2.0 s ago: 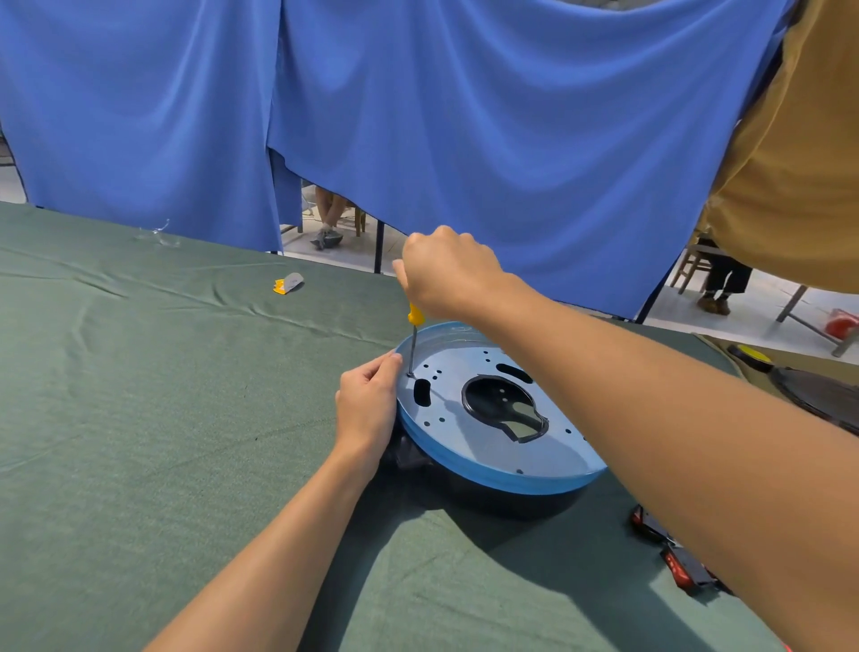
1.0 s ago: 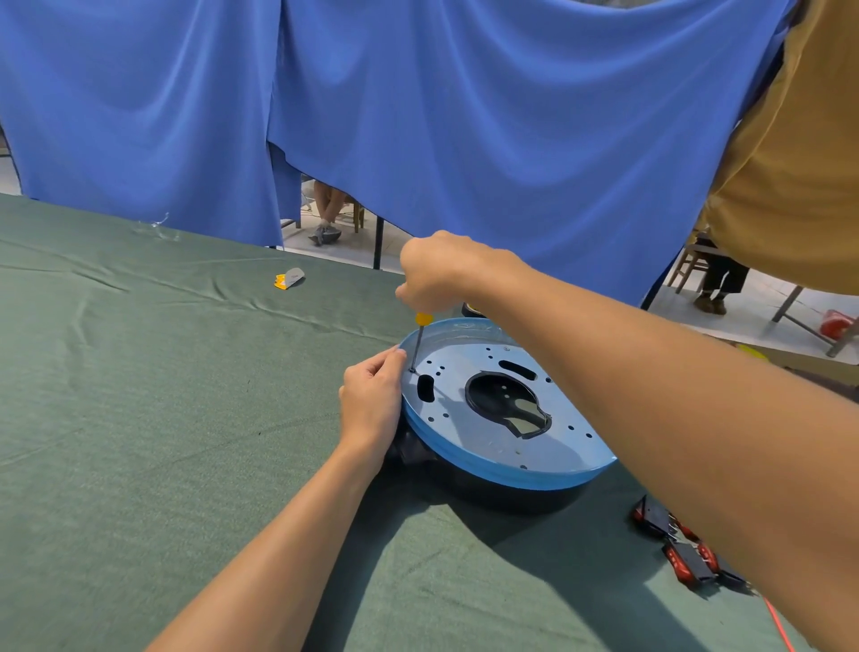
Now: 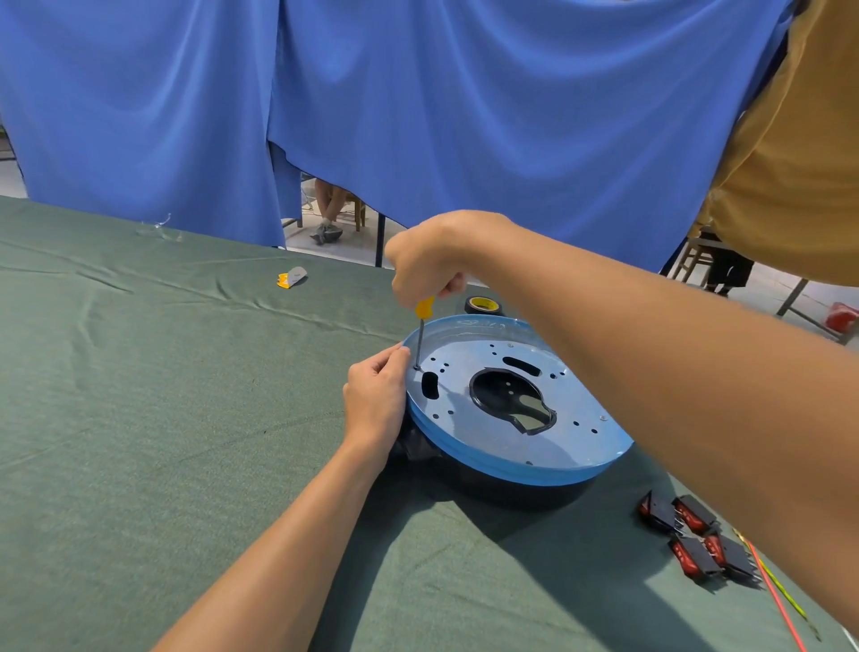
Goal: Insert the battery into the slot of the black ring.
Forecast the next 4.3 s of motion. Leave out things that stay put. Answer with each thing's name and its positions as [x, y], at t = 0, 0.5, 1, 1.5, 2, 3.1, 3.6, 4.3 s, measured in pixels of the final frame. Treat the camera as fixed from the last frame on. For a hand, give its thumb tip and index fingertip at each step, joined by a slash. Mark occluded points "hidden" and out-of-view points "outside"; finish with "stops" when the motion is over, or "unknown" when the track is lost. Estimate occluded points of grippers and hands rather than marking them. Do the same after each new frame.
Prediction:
right hand: [416, 283]/[424, 285] [422, 260]/[421, 260] [419, 271]/[432, 276] [412, 283]/[403, 282] [418, 284]/[406, 282] [395, 282]/[435, 283] [396, 283]/[435, 285] [404, 276]/[415, 283]

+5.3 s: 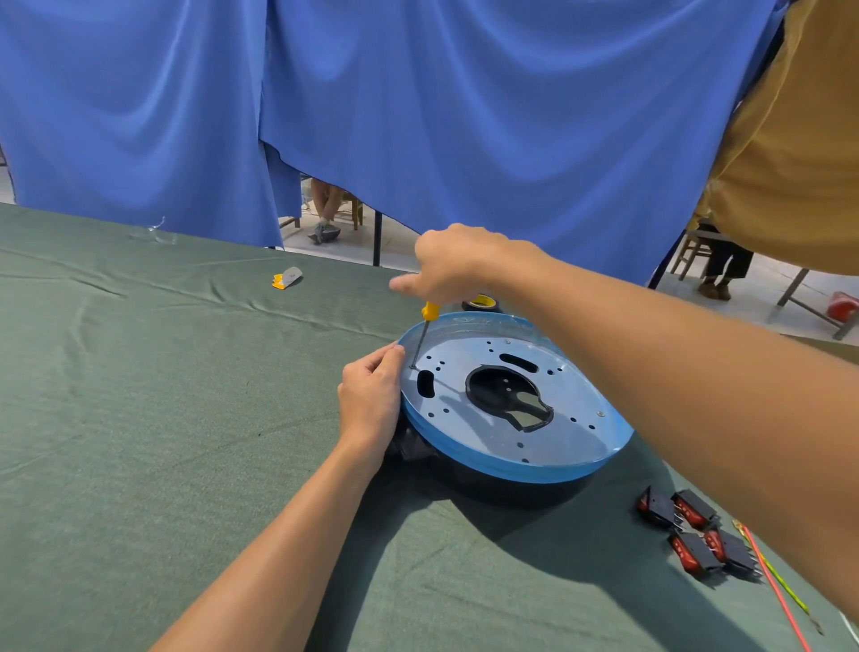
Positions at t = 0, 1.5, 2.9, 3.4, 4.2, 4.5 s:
right hand: [401, 277]/[438, 280] [403, 290]/[438, 286] [420, 293]/[453, 287] [419, 307]/[447, 299] [421, 303]/[422, 312] [407, 289]/[418, 293]

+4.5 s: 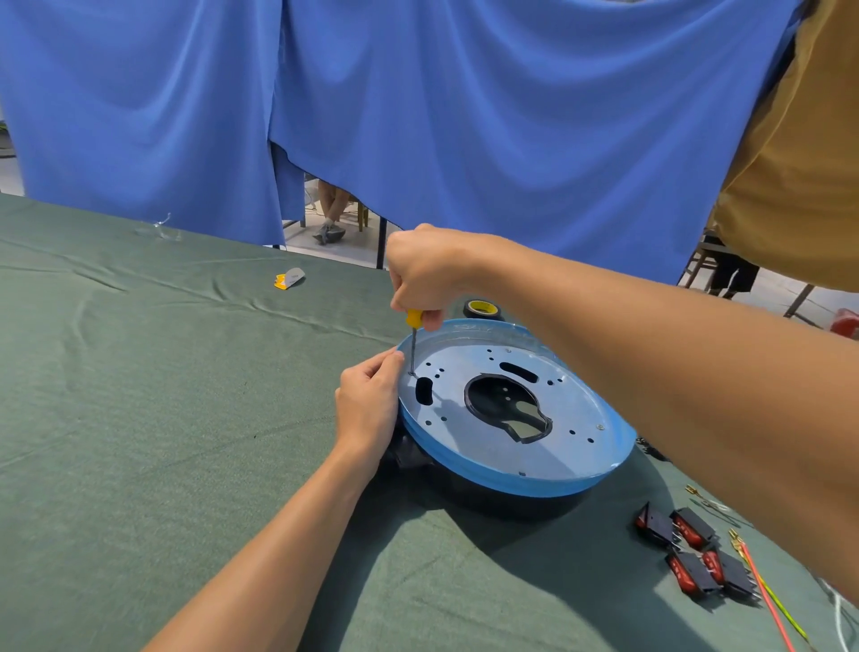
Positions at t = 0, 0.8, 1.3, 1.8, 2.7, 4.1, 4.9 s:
yellow-handled screwdriver: [415, 320] [433, 321] [429, 320] [428, 313] [441, 303] stops
left hand: [401, 356]/[412, 382] [405, 391]/[415, 391] [395, 386]/[401, 375] [408, 371]/[409, 369] [431, 347]/[416, 379] [433, 362]/[403, 369] [429, 366]/[404, 373]
right hand: [408, 294]/[419, 300] [431, 291]/[451, 304] [442, 292]/[440, 302] [415, 275]/[445, 280] [442, 291]/[434, 292] [449, 291]/[441, 292] [414, 289]/[459, 289]

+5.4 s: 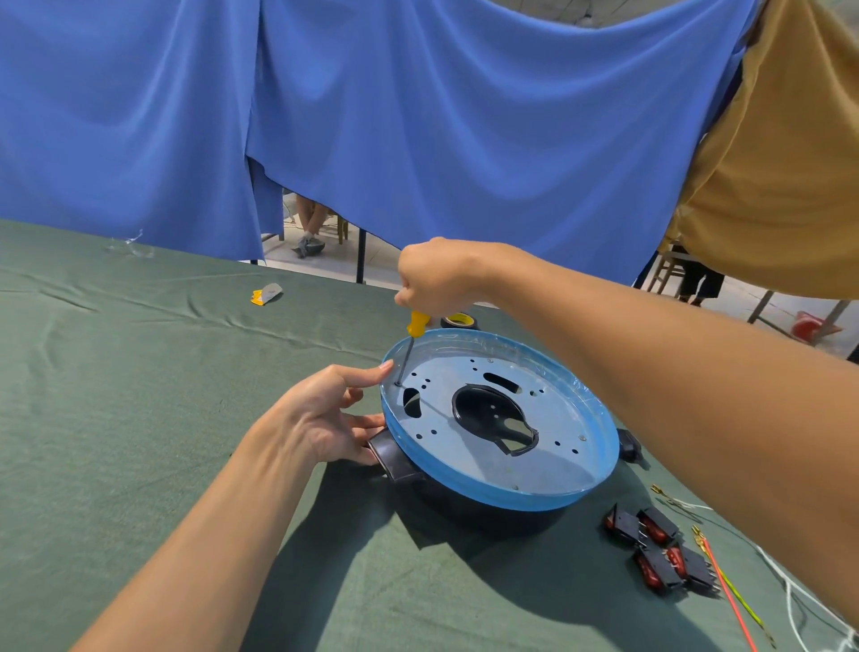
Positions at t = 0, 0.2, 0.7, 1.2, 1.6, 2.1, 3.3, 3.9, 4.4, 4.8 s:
right hand: [411, 292]/[435, 305] [401, 315]/[429, 315] [410, 293]/[440, 312] [406, 295]/[432, 303] [410, 299]/[411, 309] [416, 282]/[426, 304] [431, 313]/[450, 345] [409, 324]/[400, 332] [396, 298]/[407, 316] [405, 320]/[430, 315]

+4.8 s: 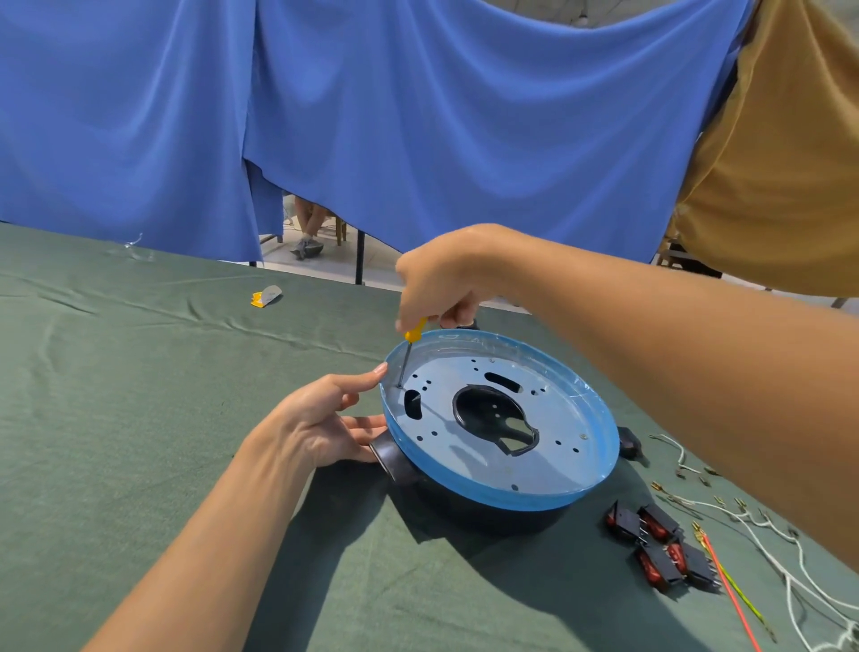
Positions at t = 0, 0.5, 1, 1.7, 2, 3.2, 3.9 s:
yellow-handled screwdriver: [413, 333] [400, 336] [458, 325] [670, 441] [686, 449] [610, 455] hidden
round blue housing with black ring: [498, 425] [498, 425] [499, 422] [500, 411] [507, 374] [459, 428] [456, 424]
left hand: [400, 384]/[374, 390] [400, 384]/[373, 393] [403, 374]/[376, 385] [399, 373]/[392, 369] [422, 314]/[402, 296] [482, 512]/[467, 424] [483, 494]/[463, 426]
right hand: [405, 321]/[430, 315] [388, 311]/[402, 307] [474, 308]/[488, 334] [696, 439]/[669, 470] [716, 449]/[677, 469] [616, 441]/[622, 449] [561, 469]/[566, 464]

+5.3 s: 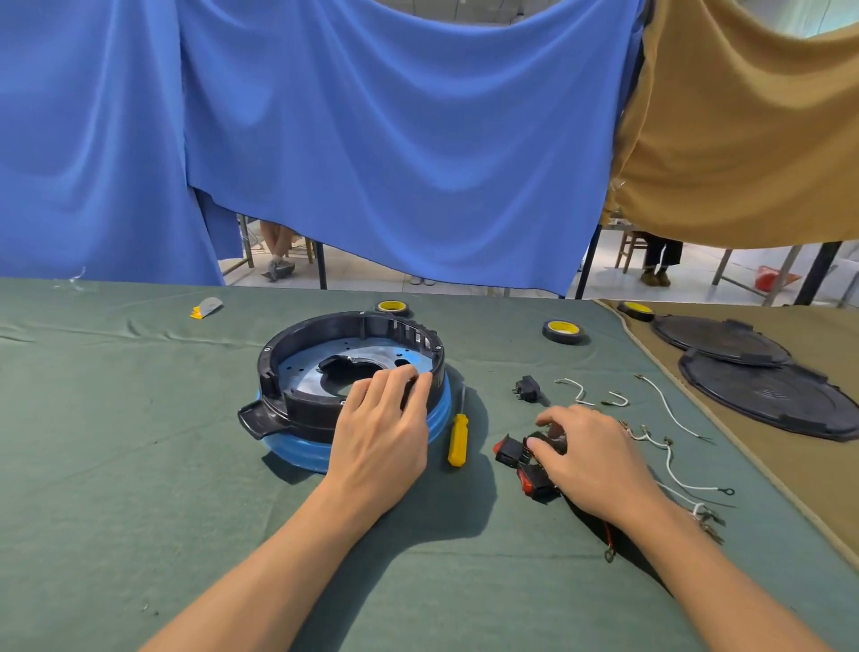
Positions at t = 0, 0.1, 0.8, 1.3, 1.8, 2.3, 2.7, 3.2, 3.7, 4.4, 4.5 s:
round blue housing with black ring: [353, 387] [352, 389] [334, 386] [336, 386] [329, 397] [319, 408] [319, 406] [340, 403] stops
black and red rocker switch: [548, 442] [544, 437] [519, 423] [526, 425] [514, 429] [506, 425] [492, 433] [491, 423] [471, 428] stops
left hand: [405, 414]/[411, 379] [409, 412]/[404, 377] [356, 421]/[347, 394] [429, 363]/[409, 361] [398, 397]/[382, 397] [405, 384]/[382, 376] [401, 378]/[387, 391] [410, 402]/[397, 390] [404, 395]/[382, 414] [400, 399]/[382, 412] [408, 396]/[383, 411]
right hand: [525, 431]/[532, 412] [527, 435]/[529, 411] [516, 423]/[520, 409] [520, 421]/[509, 406] [499, 435]/[499, 411] [493, 433]/[494, 426] [492, 444]/[478, 429] [489, 434]/[477, 412] [467, 438]/[477, 412] [479, 415]/[473, 423] [477, 418]/[470, 424]

